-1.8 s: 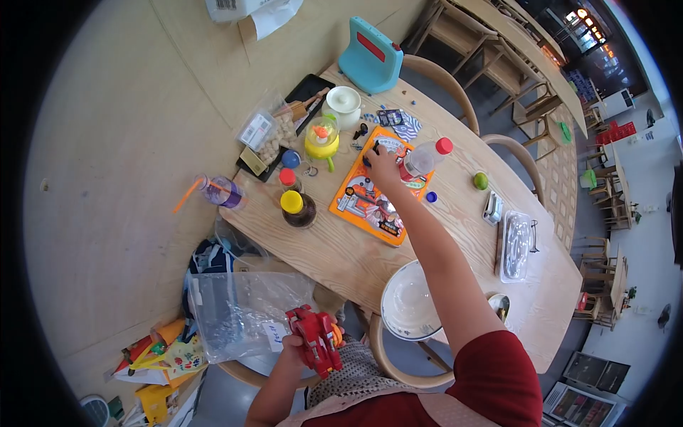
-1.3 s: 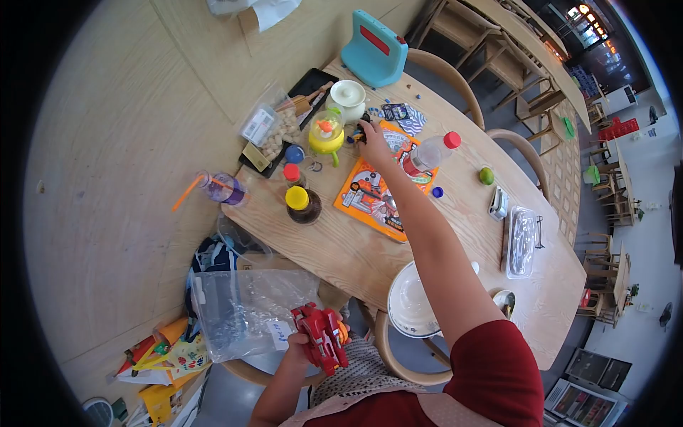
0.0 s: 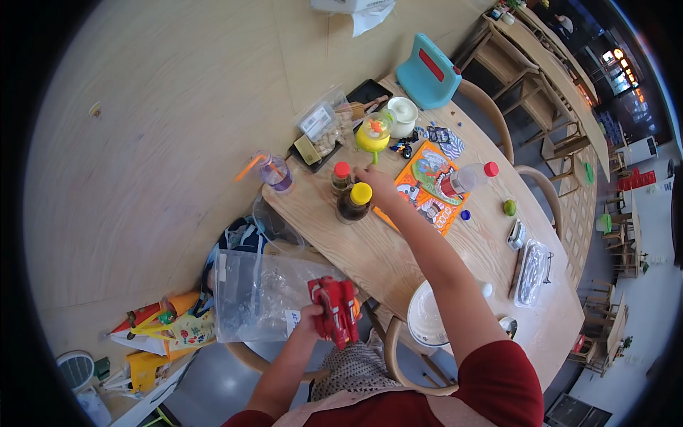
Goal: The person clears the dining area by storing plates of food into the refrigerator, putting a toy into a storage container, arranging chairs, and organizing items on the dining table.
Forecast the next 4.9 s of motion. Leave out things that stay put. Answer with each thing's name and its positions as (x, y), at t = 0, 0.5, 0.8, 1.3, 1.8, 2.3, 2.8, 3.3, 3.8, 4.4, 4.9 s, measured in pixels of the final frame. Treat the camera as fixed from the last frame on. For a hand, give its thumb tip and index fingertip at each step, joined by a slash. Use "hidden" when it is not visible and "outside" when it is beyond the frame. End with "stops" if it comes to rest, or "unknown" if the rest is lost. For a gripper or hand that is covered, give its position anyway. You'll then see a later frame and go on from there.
red plastic toy with orange rings: (336, 310) (352, 326) (312, 355) (301, 356) (307, 357) (306, 375) outside outside outside outside outside
blue ball toy on a string: (352, 201) (376, 300) (342, 329) (326, 329) (331, 329) (328, 344) (335, 407) outside hidden hidden hidden
dark sauce bottle with yellow cap: (355, 202) (355, 202) (355, 202) (350, 167) (361, 166) (361, 166) (361, 166) (361, 166) hidden hidden hidden
small condiment bottle with red cap: (340, 176) (340, 176) (340, 176) (331, 153) (340, 156) (340, 156) (340, 156) hidden hidden hidden hidden
clear plastic bottle with red cap: (470, 178) (470, 178) (470, 178) (470, 178) (473, 175) (343, 205) (339, 204) (339, 204) hidden hidden hidden
left hand: (319, 310)/(348, 287) (332, 307)/(366, 291) (305, 332)/(333, 325) (292, 337)/(313, 329) (300, 340)/(319, 331) (298, 356)/(318, 349) (304, 426)/(327, 423) outside outside outside unknown
right hand: (362, 187)/(358, 173) (378, 316)/(372, 285) (356, 250)/(368, 230) (335, 188)/(357, 176) (457, 183)/(484, 182) (335, 221)/(356, 196) (364, 397)/(353, 393) outside outside unknown

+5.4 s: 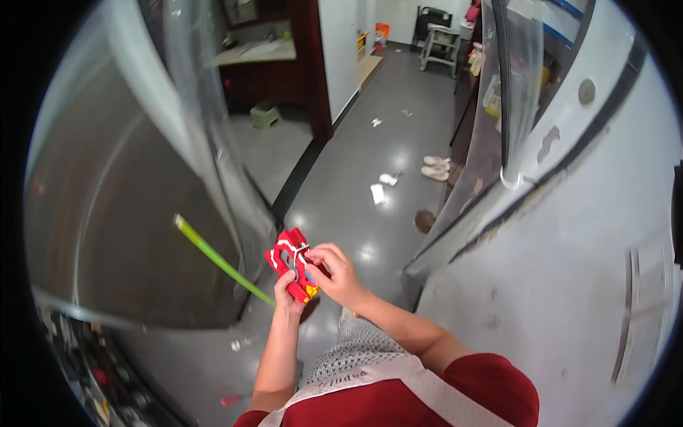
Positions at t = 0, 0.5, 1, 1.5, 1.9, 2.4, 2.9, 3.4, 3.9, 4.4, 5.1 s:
red plastic toy with orange rings: (292, 262) (297, 102) (347, 39) (372, 18) (371, 13) (356, 11) (341, 11) (338, 15) (340, 14) (347, 10) hidden
left hand: (291, 272)/(300, 257) (289, 108)/(297, 110) (341, 44)/(347, 49) (368, 23)/(371, 27) (370, 17)/(371, 20) (356, 13)/(350, 15) (341, 16)/(337, 13) (338, 20)/(334, 17) (342, 21)/(336, 16) (358, 17)/(354, 15) (418, 36)/(418, 37)
right hand: (311, 267)/(312, 258) (351, 121)/(349, 120) (403, 150)/(407, 157) (409, 53)/(410, 54) (414, 60)/(416, 63) (423, 39)/(424, 40) (406, 30)/(408, 32) (405, 28)/(406, 30) (406, 28)/(407, 30) (407, 30)/(408, 32) (410, 53)/(409, 55)

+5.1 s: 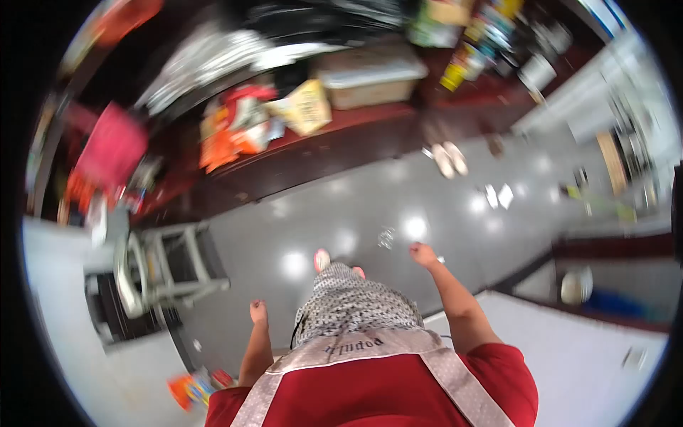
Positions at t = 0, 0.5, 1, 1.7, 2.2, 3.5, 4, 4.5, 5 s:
left hand: (262, 300)/(257, 299) (345, 160)/(342, 160) (485, 125)/(480, 122) (532, 123)/(528, 124) (597, 123)/(594, 124) (566, 67)/(563, 64) (539, 52)/(536, 52) (518, 11)/(516, 11) outside
right hand: (410, 251)/(411, 251) (466, 267)/(467, 269) (497, 263)/(493, 268) (574, 183)/(571, 184) (593, 155)/(591, 158) (577, 67)/(576, 67) (552, 44)/(550, 45) (542, 32)/(541, 34) (521, 6)/(520, 7)

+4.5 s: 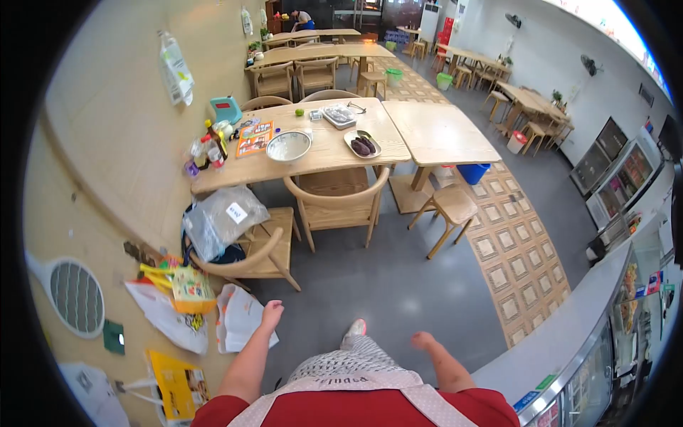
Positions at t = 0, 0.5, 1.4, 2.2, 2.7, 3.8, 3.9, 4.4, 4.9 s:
clear lidded plastic food container: (339, 116) (339, 116) (340, 115) (498, 150) (537, 176) (494, 135) (488, 134) (486, 131) (514, 126)
oblong plate of purple sweet potatoes: (362, 144) (362, 144) (369, 147) (523, 210) (557, 226) (542, 143) (538, 137) (530, 124) (543, 134)
left hand: (283, 307)/(281, 302) (326, 168)/(326, 170) (336, 127)/(335, 128) (484, 154)/(481, 156) (528, 179)/(524, 178) (495, 143)/(489, 142) (491, 142)/(484, 142) (490, 142)/(483, 141) (517, 137)/(510, 134)
right hand: (409, 337)/(411, 337) (381, 210)/(381, 211) (382, 163)/(383, 163) (523, 233)/(523, 231) (558, 240)/(557, 240) (551, 155)/(549, 154) (547, 147)/(545, 146) (538, 134)/(536, 134) (552, 143)/(550, 143)

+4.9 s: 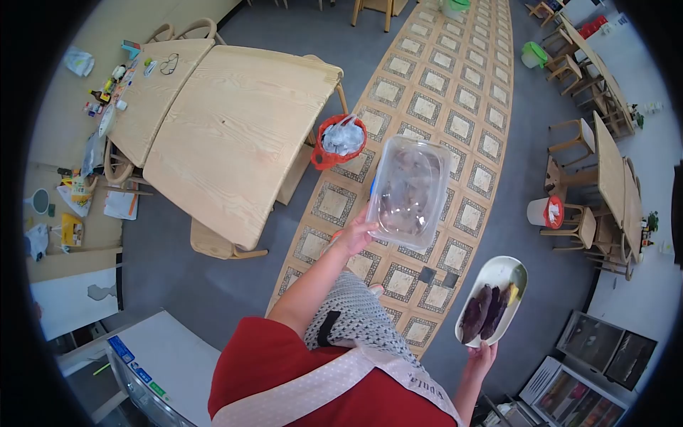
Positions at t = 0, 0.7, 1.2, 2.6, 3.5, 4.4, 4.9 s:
clear lidded plastic food container: (409, 192) (255, 165) (240, 156) (311, 191) (322, 190) (321, 164) (403, 203)
oblong plate of purple sweet potatoes: (491, 301) (301, 212) hidden (237, 173) (237, 173) (237, 173) (264, 181)
left hand: (375, 227)/(375, 201) (211, 215)/(217, 179) (198, 198)/(206, 169) (304, 143)/(312, 157) (296, 192)/(301, 192) (294, 215)/(283, 175) (267, 208)/(263, 203)
right hand: (485, 342)/(492, 330) (315, 231)/(313, 218) (273, 190)/(272, 185) (342, 156)/(333, 174) (338, 209)/(338, 214) (352, 187)/(348, 186) (418, 239)/(410, 234)

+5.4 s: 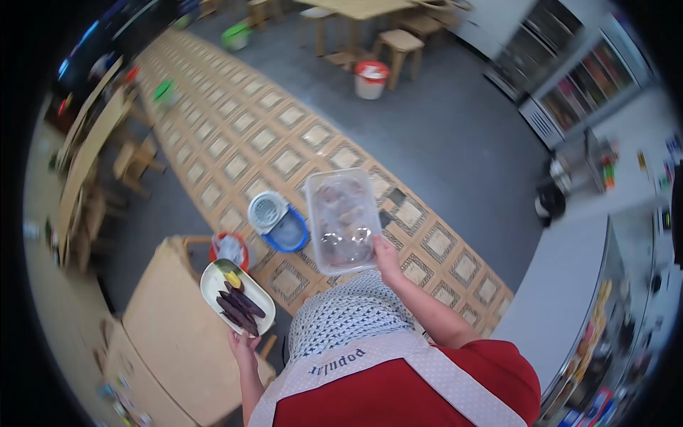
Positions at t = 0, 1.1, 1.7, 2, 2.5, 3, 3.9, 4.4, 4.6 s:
clear lidded plastic food container: (344, 220) (507, 118) (568, 103) (579, 90) (590, 87) (590, 84) (575, 56) (600, 47) (611, 49)
oblong plate of purple sweet potatoes: (237, 298) (515, 109) (572, 97) (583, 85) (593, 83) (593, 81) (580, 58) (604, 40) (613, 39)
glass refrigerator door: (587, 82) (587, 82) (587, 82) (587, 82) (587, 82) (604, 51) (615, 47) stops
left hand: (246, 331)/(238, 324) (494, 75)/(491, 80) (480, 46)/(475, 44) (519, 33)/(516, 31) (584, 38)/(579, 34) (584, 41)/(579, 37) (592, 57)/(595, 57) (601, 38)/(602, 45) (611, 37)/(613, 46)
right hand: (376, 235)/(367, 245) (523, 141)/(516, 138) (576, 117)/(572, 115) (585, 99)/(582, 98) (595, 94)/(593, 93) (594, 89)/(592, 88) (582, 59)/(580, 59) (610, 52)/(608, 54) (620, 55)/(619, 55)

